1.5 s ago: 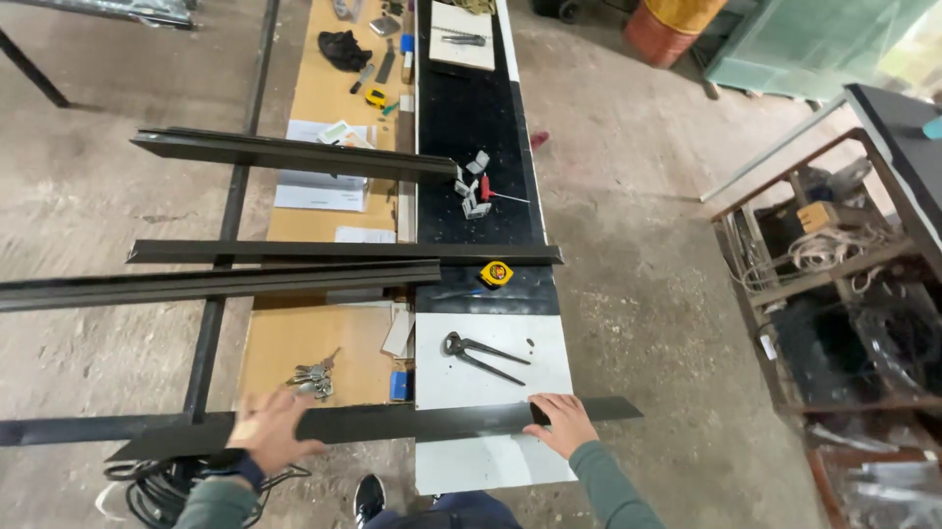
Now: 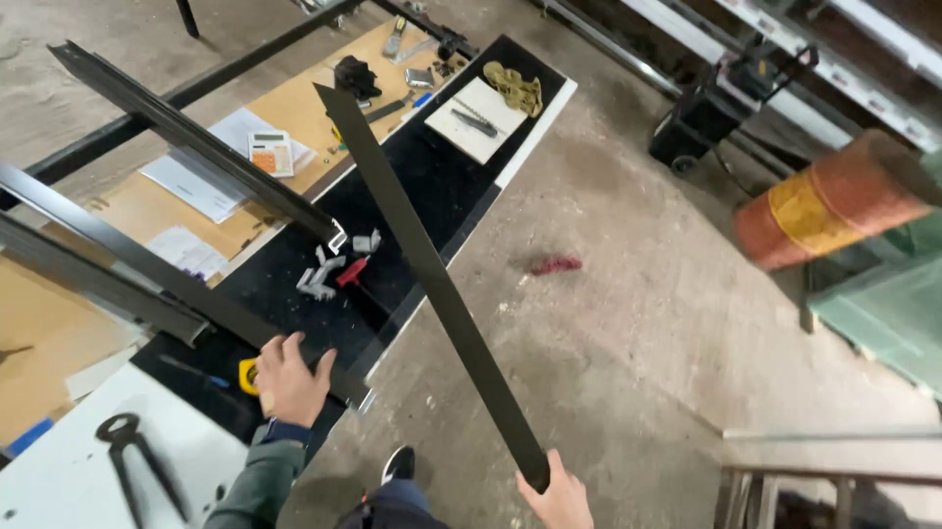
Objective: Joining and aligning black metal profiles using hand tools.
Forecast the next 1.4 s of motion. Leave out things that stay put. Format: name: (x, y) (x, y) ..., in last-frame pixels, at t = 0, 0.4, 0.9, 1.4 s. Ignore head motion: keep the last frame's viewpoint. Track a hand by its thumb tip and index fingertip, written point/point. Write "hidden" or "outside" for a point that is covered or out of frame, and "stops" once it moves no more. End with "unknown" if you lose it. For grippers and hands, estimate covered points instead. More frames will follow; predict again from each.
black metal profile with mitered ends: (445, 304) (439, 185) (385, 164) (386, 154)
left hand: (330, 357)/(299, 338) (325, 361)/(271, 358) (340, 380)/(299, 396) (338, 347)/(309, 350)
right hand: (523, 482)/(547, 465) (484, 265)/(499, 251) (429, 207)/(429, 200) (435, 194)/(426, 178)

